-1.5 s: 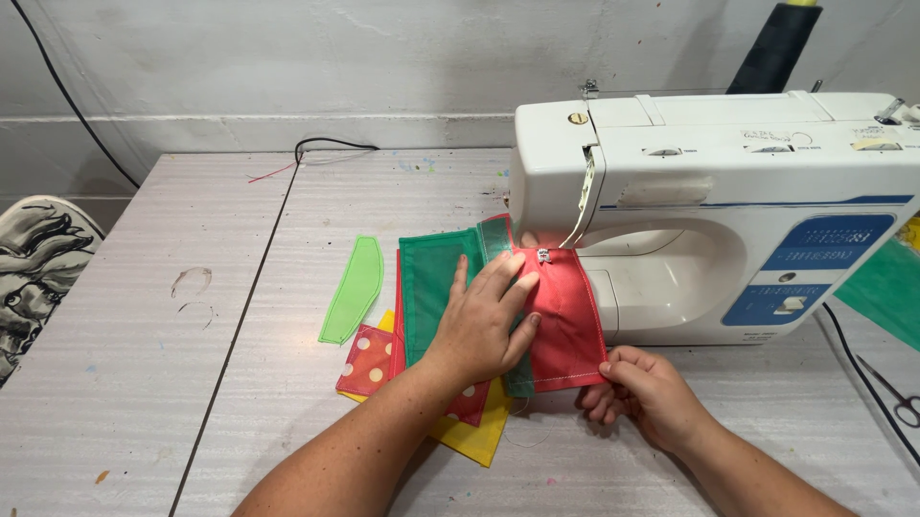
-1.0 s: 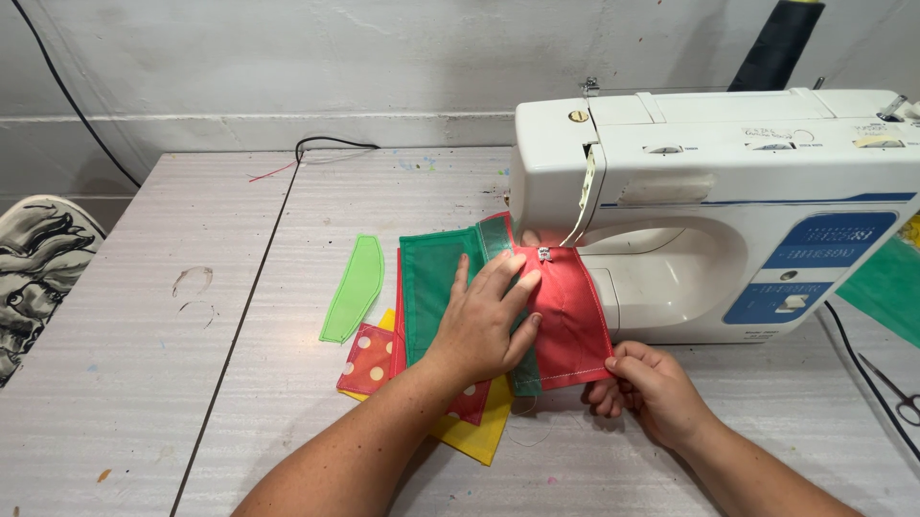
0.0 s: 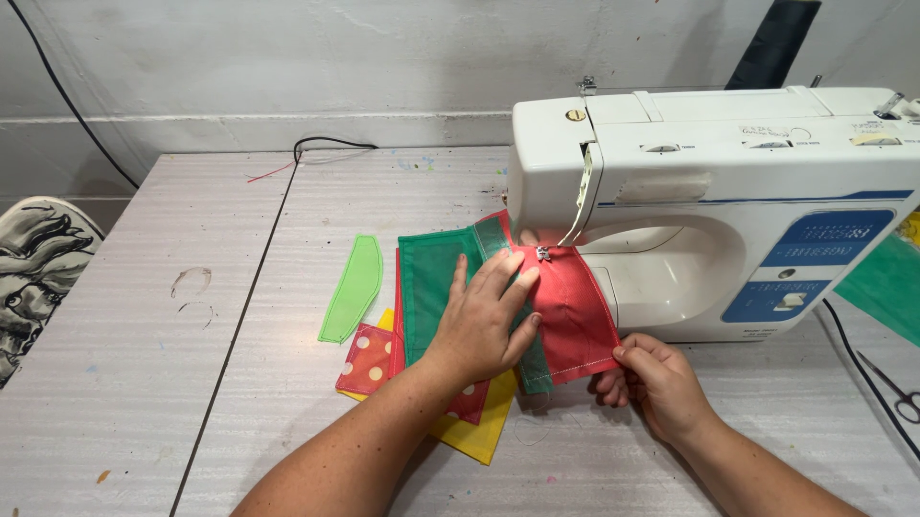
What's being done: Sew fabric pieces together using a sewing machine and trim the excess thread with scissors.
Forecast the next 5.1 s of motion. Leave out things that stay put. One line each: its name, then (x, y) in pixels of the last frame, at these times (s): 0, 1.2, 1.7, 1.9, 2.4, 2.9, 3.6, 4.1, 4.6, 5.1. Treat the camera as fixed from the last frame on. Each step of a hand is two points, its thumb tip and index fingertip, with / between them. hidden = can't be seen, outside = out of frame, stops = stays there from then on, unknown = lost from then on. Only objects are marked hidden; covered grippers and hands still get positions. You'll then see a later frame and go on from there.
red fabric piece with green trim: (553, 304) (552, 302) (552, 298) (551, 297) (550, 294) (549, 293) (546, 292) (544, 288) (539, 286) (538, 283)
left hand: (538, 318)/(536, 273) (538, 319)/(542, 297) (538, 317)/(545, 288) (537, 317)/(545, 287) (542, 321)/(545, 289) (541, 320)/(545, 288) (533, 316)/(544, 287) (522, 314)/(542, 284) (527, 314)/(542, 292) (520, 311)/(534, 290)
right hand: (615, 351)/(616, 368) (637, 325)/(638, 318) (574, 313)/(568, 287) (575, 314)/(568, 286) (576, 312)/(573, 285) (577, 312)/(573, 284) (575, 316)/(573, 287) (577, 323)/(572, 299) (571, 329)/(565, 305) (567, 335)/(559, 309)

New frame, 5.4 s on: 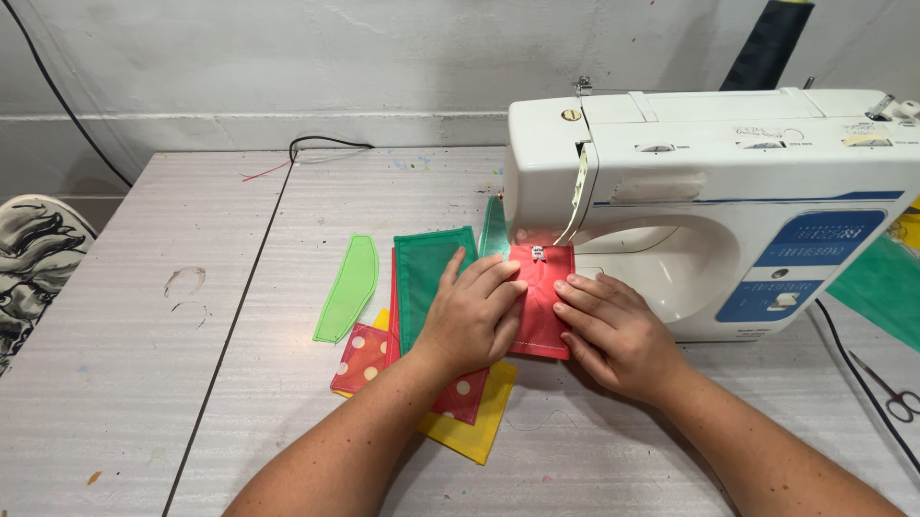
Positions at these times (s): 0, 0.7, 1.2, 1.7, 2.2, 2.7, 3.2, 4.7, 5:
red fabric piece with green trim: (532, 281) (532, 279) (531, 276) (530, 274) (530, 272) (530, 270) stops
left hand: (518, 307)/(525, 287) (513, 303)/(527, 283) (521, 303)/(526, 281) (522, 301)/(525, 280) (521, 300)/(525, 278) (523, 302)/(525, 275) (525, 303)/(526, 273) (536, 315)/(530, 271) (538, 317)/(530, 271)

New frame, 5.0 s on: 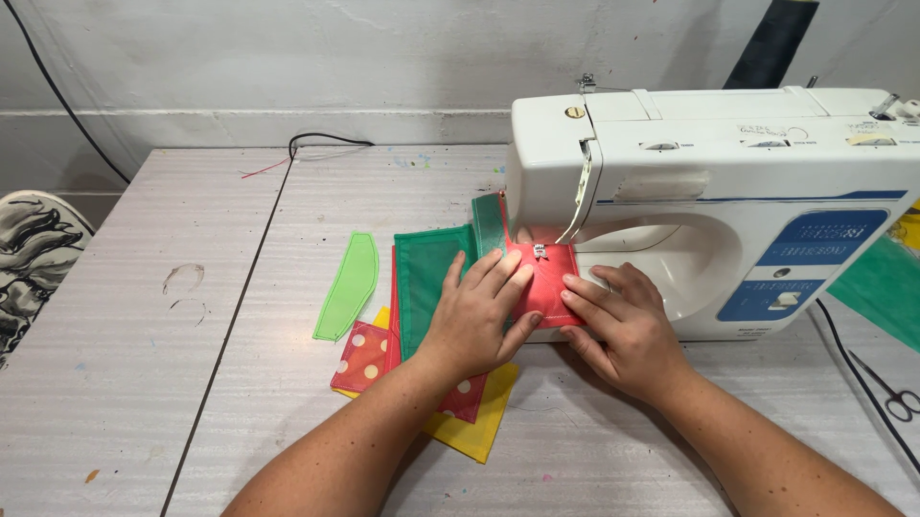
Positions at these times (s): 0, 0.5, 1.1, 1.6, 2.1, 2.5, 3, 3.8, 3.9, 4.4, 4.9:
left hand: (539, 315)/(531, 269) (544, 322)/(531, 275) (546, 326)/(534, 276) (548, 327)/(536, 275) (550, 332)/(534, 283) (551, 332)/(534, 281) (554, 335)/(540, 285) (563, 348)/(550, 291) (563, 350)/(551, 295) (561, 345)/(544, 295) (557, 336)/(537, 292)
right hand: (563, 328)/(561, 296) (568, 322)/(568, 290) (573, 314)/(575, 282) (564, 324)/(565, 291) (571, 315)/(573, 285) (572, 314)/(575, 282) (571, 314)/(575, 279) (570, 316)/(574, 280) (570, 316)/(574, 280) (569, 318)/(573, 281) (567, 320)/(569, 285)

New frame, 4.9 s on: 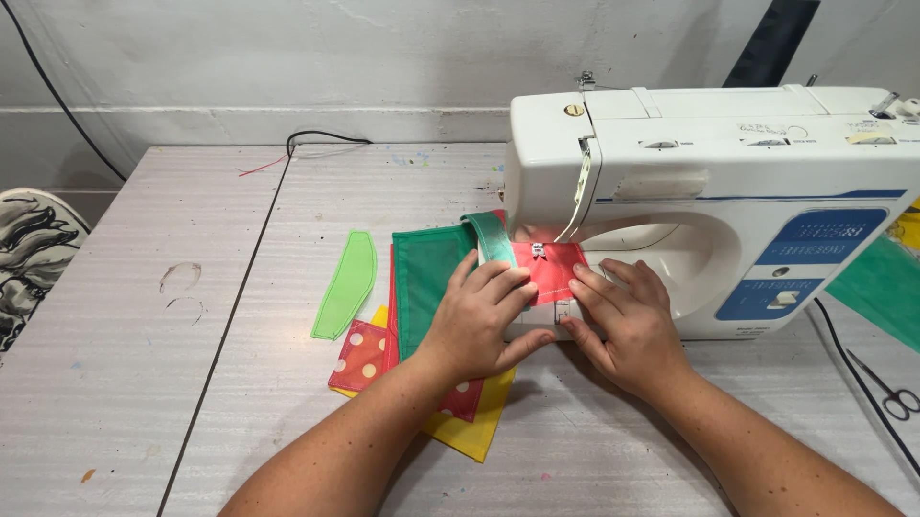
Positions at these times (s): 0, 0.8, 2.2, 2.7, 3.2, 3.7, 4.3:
left hand: (556, 335)/(536, 291) (544, 319)/(520, 283) (525, 301)/(503, 270) (523, 296)/(503, 264) (521, 296)/(502, 259) stops
right hand: (566, 318)/(568, 284) (560, 326)/(558, 292) (551, 338)/(543, 297) (546, 342)/(540, 298) (542, 346)/(539, 295) stops

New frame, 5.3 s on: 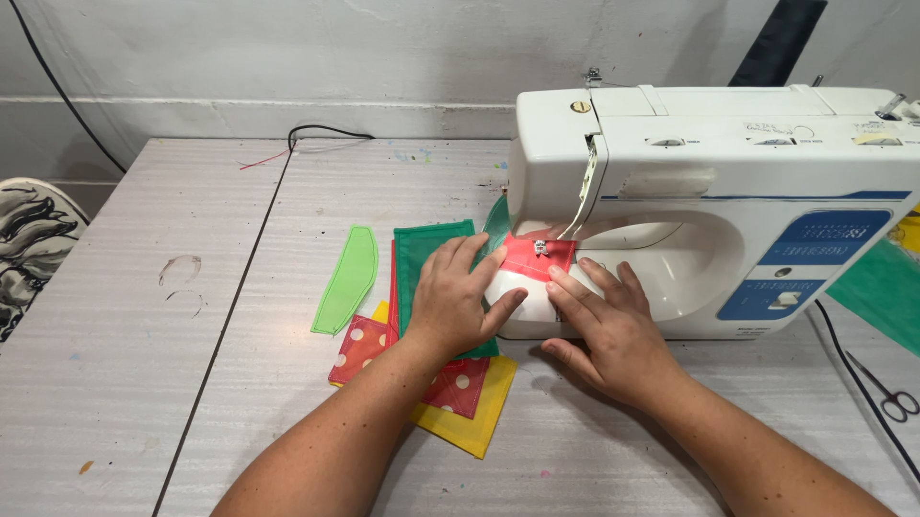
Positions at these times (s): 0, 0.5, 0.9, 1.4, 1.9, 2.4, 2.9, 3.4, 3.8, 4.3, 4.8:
red fabric piece with green trim: (525, 240) (523, 239) (523, 239) (520, 237) (518, 237) (514, 235) (511, 234) (510, 234) stops
left hand: (520, 293)/(502, 250) (524, 292)/(516, 261) (529, 298)/(516, 261) (538, 310)/(517, 262) (540, 310)/(518, 261) (541, 310)/(518, 262) (544, 312)/(519, 262) (543, 313)/(520, 262) (544, 313)/(521, 262) (547, 317)/(523, 267) (550, 319)/(525, 268)
right hand: (544, 344)/(546, 286) (544, 344)/(547, 286) (545, 344)/(547, 284) (547, 342)/(551, 280) (541, 344)/(547, 278) (543, 342)/(550, 277) (545, 339)/(552, 276) (545, 336)/(551, 275) (548, 335)/(553, 273) (551, 328)/(559, 266) (553, 323)/(559, 262)

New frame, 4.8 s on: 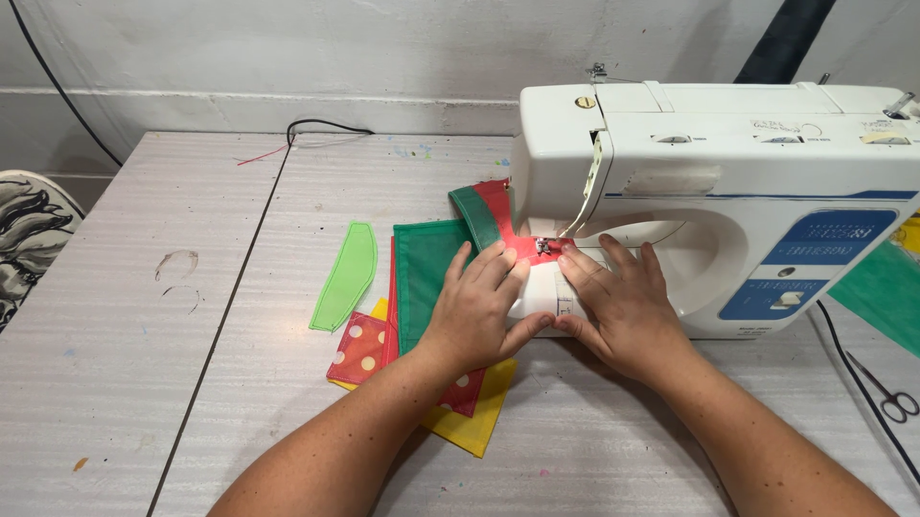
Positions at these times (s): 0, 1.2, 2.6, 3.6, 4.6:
right hand: (554, 320)/(561, 259) (552, 316)/(560, 249) (708, 286)/(708, 279) (738, 312)/(794, 349) (749, 304)/(786, 338)

